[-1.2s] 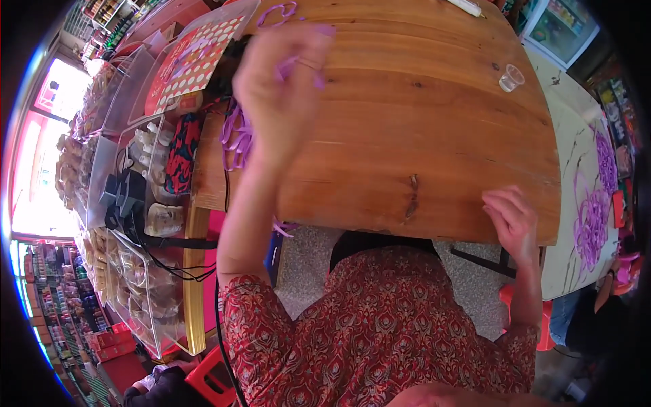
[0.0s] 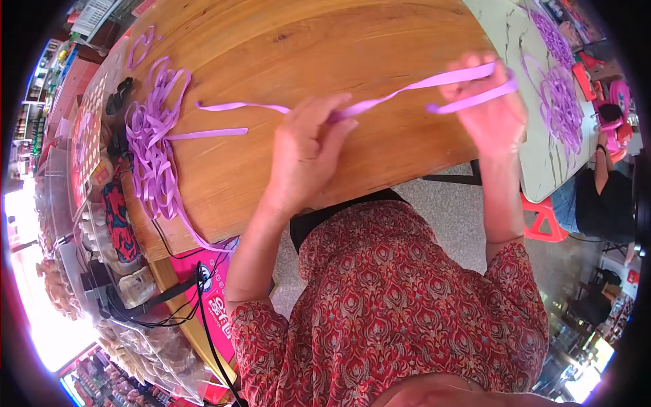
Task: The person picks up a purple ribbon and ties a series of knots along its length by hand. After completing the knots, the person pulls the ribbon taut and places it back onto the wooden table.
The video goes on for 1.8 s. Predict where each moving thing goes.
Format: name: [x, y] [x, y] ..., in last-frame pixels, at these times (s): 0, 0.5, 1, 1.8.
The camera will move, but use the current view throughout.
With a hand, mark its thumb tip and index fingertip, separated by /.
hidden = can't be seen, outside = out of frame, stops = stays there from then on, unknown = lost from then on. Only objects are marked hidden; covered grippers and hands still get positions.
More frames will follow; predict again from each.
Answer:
purple ribbon: [395, 94] [393, 91] [377, 117] [344, 120]
left hand: [348, 122]/[347, 100] [298, 126]/[300, 123] [282, 127]/[284, 125] [223, 135]/[218, 134]
right hand: [502, 69]/[488, 64] [521, 65]/[511, 58] [515, 69]/[511, 70] [481, 131]/[481, 116]

